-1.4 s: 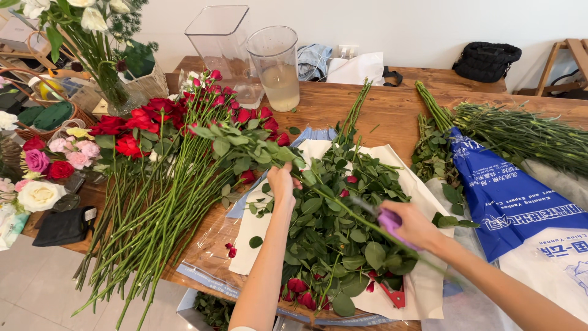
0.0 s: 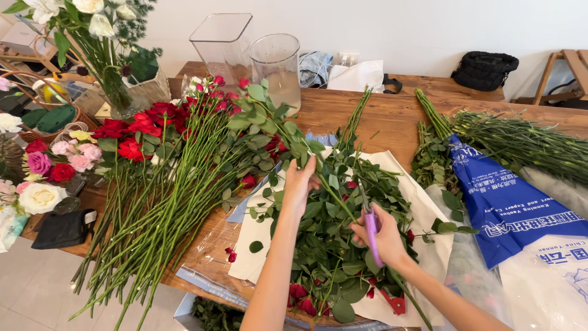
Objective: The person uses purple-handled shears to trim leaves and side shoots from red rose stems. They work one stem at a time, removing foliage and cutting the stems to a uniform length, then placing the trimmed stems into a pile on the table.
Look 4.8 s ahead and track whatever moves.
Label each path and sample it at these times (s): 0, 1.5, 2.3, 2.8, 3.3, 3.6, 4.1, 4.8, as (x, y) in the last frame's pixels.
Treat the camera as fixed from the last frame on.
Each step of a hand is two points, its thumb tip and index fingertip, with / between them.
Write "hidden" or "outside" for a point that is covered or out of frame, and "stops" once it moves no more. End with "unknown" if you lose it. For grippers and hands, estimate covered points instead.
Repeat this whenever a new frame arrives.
purple-handled shears: (369, 222) (382, 242) (380, 238) (368, 211) (378, 208) (394, 208) (401, 201) (437, 144)
red spray rose stem: (333, 195) (321, 205) (329, 208) (340, 203) (361, 208) (378, 207) (385, 198) (421, 145)
left hand: (313, 157)/(313, 161) (291, 178)/(289, 167) (298, 182)/(295, 171) (329, 187)/(333, 176) (335, 194)/(345, 194) (341, 223)/(339, 218) (373, 193)/(371, 196) (371, 197)/(359, 210)
right hand: (352, 231)/(360, 225) (370, 251)/(376, 238) (380, 251)/(373, 242) (346, 215)/(343, 204) (359, 212)/(365, 206) (376, 210)/(377, 202) (385, 203)/(382, 201) (417, 135)/(422, 131)

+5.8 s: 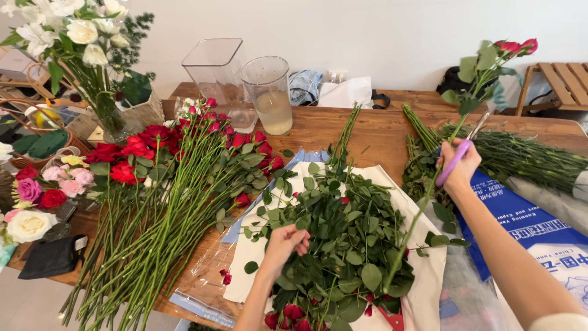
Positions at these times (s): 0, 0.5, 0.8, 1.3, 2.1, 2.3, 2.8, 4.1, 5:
purple-handled shears: (461, 150) (381, 211) (370, 201) (377, 197) (372, 204) (355, 208) (389, 192) (389, 193) (376, 196)
red spray rose stem: (445, 154) (355, 184) (355, 199) (366, 205) (358, 212) (351, 212) (373, 193) (365, 183) (361, 201)
left hand: (303, 236)/(309, 236) (350, 154)/(338, 150) (350, 178)/(344, 175) (351, 217)/(360, 213) (337, 209)/(337, 206) (343, 214)/(343, 226) (339, 208)/(322, 195) (326, 164)/(321, 138) (326, 198)/(322, 187)
right hand: (443, 145)/(450, 141) (363, 213)/(362, 206) (350, 204)/(351, 193) (364, 202)/(361, 193) (352, 208)/(351, 200) (344, 211)/(358, 215) (370, 195)/(371, 188) (367, 196)/(369, 200) (353, 200)/(356, 196)

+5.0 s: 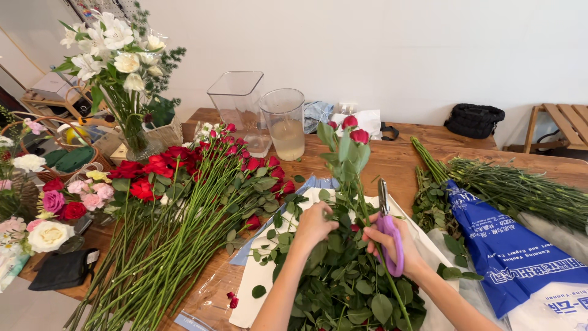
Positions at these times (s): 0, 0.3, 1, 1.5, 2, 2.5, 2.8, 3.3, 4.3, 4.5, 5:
purple-handled shears: (387, 226) (381, 236) (376, 237) (372, 230) (373, 230) (402, 211) (391, 214) (384, 220) (380, 185) (385, 152) (373, 209)
red spray rose stem: (372, 230) (368, 239) (368, 244) (366, 232) (368, 229) (387, 214) (380, 220) (372, 223) (374, 194) (363, 140) (294, 177)
left hand: (337, 225)/(333, 214) (337, 187)/(330, 179) (344, 211)/(344, 196) (353, 208)/(355, 205) (354, 201)/(353, 203) (321, 244)/(318, 224) (338, 180)/(329, 169) (344, 185)/(341, 185) (377, 174)/(377, 174) (367, 115)/(371, 116) (314, 166)/(319, 170)
right hand: (364, 229)/(367, 225) (360, 239)/(363, 236) (356, 241)/(368, 244) (361, 232)/(367, 237) (362, 234)/(363, 231) (382, 214)/(382, 208) (372, 218)/(371, 212) (364, 223)/(365, 216) (364, 192)/(366, 184) (359, 147)/(368, 127) (360, 206)/(351, 209)

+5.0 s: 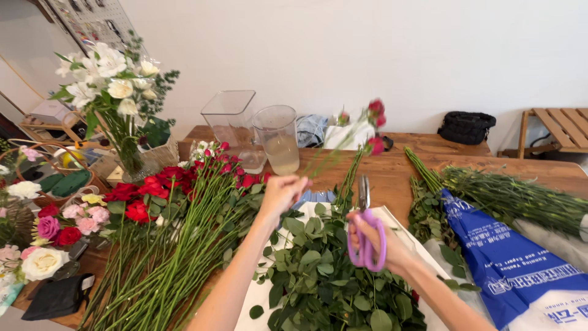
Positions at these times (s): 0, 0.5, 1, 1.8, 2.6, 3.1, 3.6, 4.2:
purple-handled shears: (366, 222) (367, 259) (373, 260) (364, 286) (391, 277) (369, 271) (375, 266) (376, 283)
red spray rose stem: (287, 193) (299, 241) (301, 246) (308, 278) (291, 276) (298, 270) (296, 272) (294, 275)
left hand: (305, 182)/(311, 186) (313, 231)/(319, 237) (319, 237)/(324, 245) (327, 262)/(325, 278) (303, 254)/(311, 273) (316, 258)/(316, 252) (317, 254)/(318, 252) (313, 263)/(315, 261)
right hand: (353, 219)/(344, 223) (365, 242)/(348, 259) (364, 243)/(353, 265) (362, 257)/(345, 283) (393, 251)/(377, 272) (363, 247)/(351, 269) (379, 240)/(357, 264) (365, 257)/(357, 280)

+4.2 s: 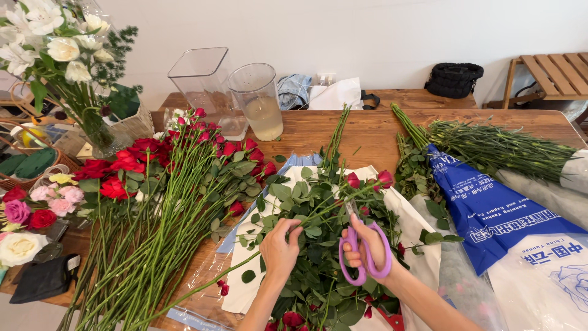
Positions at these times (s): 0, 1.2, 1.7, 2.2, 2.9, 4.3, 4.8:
purple-handled shears: (361, 241) (380, 225) (379, 229) (377, 239) (378, 239) (368, 246) (373, 240)
red spray rose stem: (280, 239) (147, 227) (156, 186) hidden hidden hidden hidden
red spray rose stem: hidden hidden hidden hidden (301, 219) (308, 196) (346, 194)
left hand: (298, 226)/(300, 224) (158, 220)/(162, 215) (166, 174)/(164, 175) (307, 238)/(305, 244) (285, 241)/(287, 221) (304, 238)/(300, 215) (284, 214)/(286, 213)
right hand: (350, 217)/(343, 239) (368, 213)/(368, 223) (363, 228)/(372, 235) (363, 236)/(369, 243) (364, 238)/(366, 246) (355, 249)/(360, 245) (361, 245)/(365, 237)

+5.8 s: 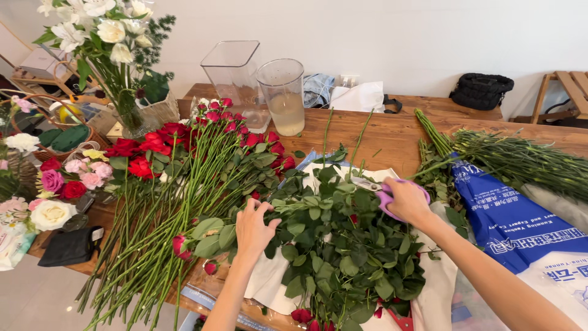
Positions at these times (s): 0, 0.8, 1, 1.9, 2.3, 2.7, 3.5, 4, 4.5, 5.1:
purple-handled shears: (386, 191) (407, 204) (399, 210) (384, 218) (375, 224) (379, 227) (381, 224) (371, 219) (377, 198) (371, 214)
red spray rose stem: (340, 191) (336, 207) (335, 206) (316, 220) (310, 225) (308, 225) (337, 221) (348, 208) (358, 183) (356, 193)
left hand: (278, 224)/(271, 213) (257, 240)/(252, 235) (252, 240)/(249, 237) (240, 249)/(238, 249) (235, 249)/(235, 246) (237, 249)/(237, 243) (301, 208)/(302, 200) (314, 189)/(322, 184) (332, 190)/(336, 188) (344, 209)/(352, 216)
right hand: (387, 204)/(381, 189) (416, 180)/(400, 196) (412, 187)/(395, 200) (382, 195)/(379, 213) (372, 209)/(374, 220) (375, 218)/(378, 223) (365, 232)/(364, 230) (351, 228)/(352, 217) (358, 199)/(364, 186) (351, 213)/(361, 198)

